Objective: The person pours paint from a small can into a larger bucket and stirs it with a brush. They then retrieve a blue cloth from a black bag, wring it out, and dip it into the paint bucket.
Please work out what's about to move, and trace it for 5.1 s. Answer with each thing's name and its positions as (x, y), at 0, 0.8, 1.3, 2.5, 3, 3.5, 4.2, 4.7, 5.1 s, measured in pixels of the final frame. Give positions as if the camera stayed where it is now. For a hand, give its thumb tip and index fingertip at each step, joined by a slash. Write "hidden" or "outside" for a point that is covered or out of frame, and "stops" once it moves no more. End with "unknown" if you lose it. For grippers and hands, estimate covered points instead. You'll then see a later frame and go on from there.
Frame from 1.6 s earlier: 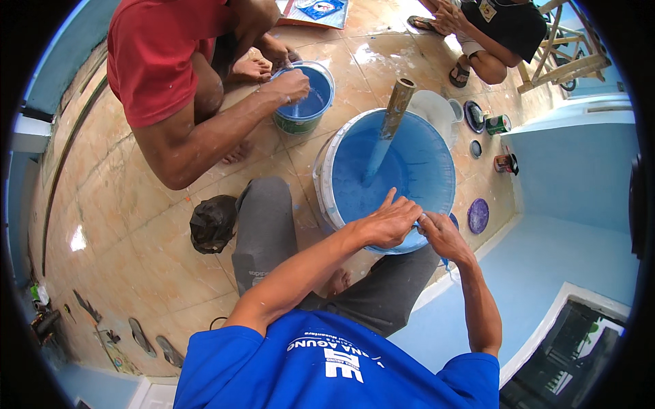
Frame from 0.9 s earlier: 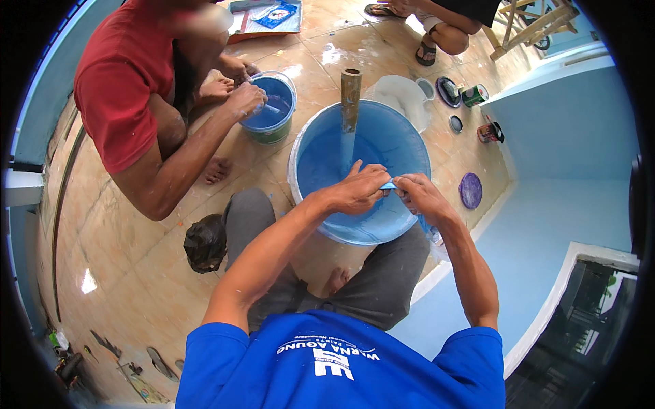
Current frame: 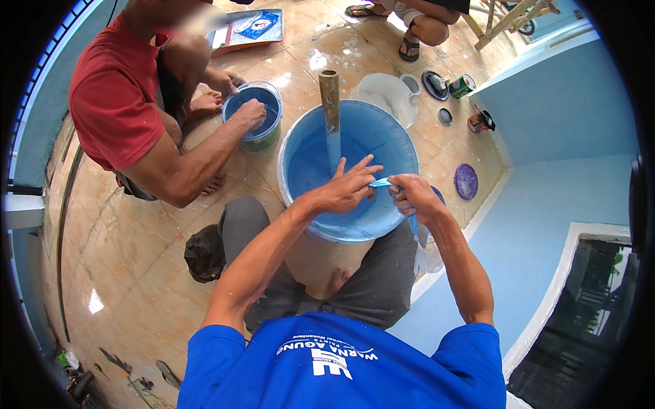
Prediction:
clear plastic bag stained with blue paint: (400, 189) (387, 210) (389, 215) (365, 237) (372, 233) (373, 224) (370, 216) (366, 214) (363, 214)
left hand: (364, 193)/(377, 187) (363, 196)/(377, 204) (352, 197)/(367, 199) (366, 238)/(377, 244) (376, 237)/(385, 239) (374, 241)/(374, 242) (374, 249)/(372, 250) (372, 253)/(368, 255) (370, 256)/(365, 260)
right hand: (391, 179)/(395, 192) (379, 199)/(376, 209) (396, 220)/(394, 232) (365, 218)/(362, 231) (369, 223)/(364, 239) (369, 206)/(366, 218) (363, 194)/(362, 200) (358, 191)/(358, 195) (354, 191)/(353, 193)

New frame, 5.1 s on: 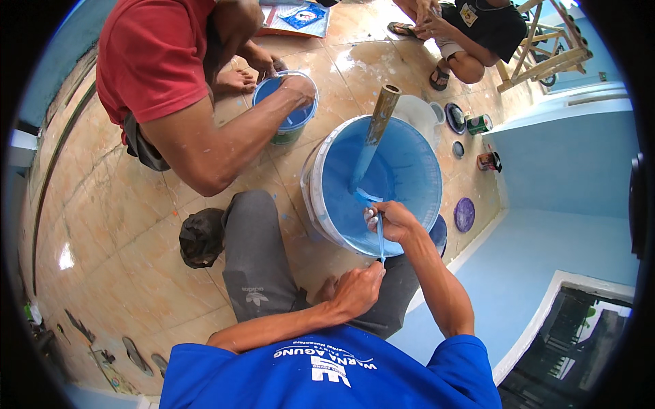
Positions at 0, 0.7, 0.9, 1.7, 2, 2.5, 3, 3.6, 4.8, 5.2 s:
clear plastic bag stained with blue paint: (380, 230) (376, 229) (375, 228) (378, 228) (389, 240) (388, 248) (387, 250) (389, 258) stops
left hand: (383, 272)/(376, 275) (379, 277)/(375, 278) (379, 278)/(373, 278) (383, 284)/(380, 282) (383, 245)/(385, 235) (385, 225)/(396, 230) (391, 229)/(397, 233) (394, 227)/(400, 230) (389, 229)/(396, 237) (385, 234)/(391, 234)
right hand: (371, 205)/(371, 207) (366, 199)/(367, 200) (366, 196)/(368, 198) (366, 193)/(366, 199) (378, 200)/(375, 215) (396, 215)/(390, 228) (411, 208)/(417, 221) (400, 223)/(400, 227) (389, 229)/(389, 239) (387, 221)/(388, 232)

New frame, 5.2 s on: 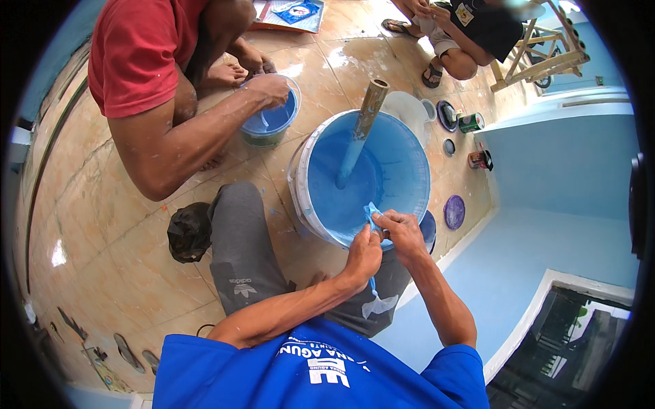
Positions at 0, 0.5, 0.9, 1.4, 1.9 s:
left hand: (372, 230)/(379, 230) (377, 230)/(377, 231) (378, 224)/(390, 228) (384, 223)/(391, 227) (385, 228)/(387, 239)

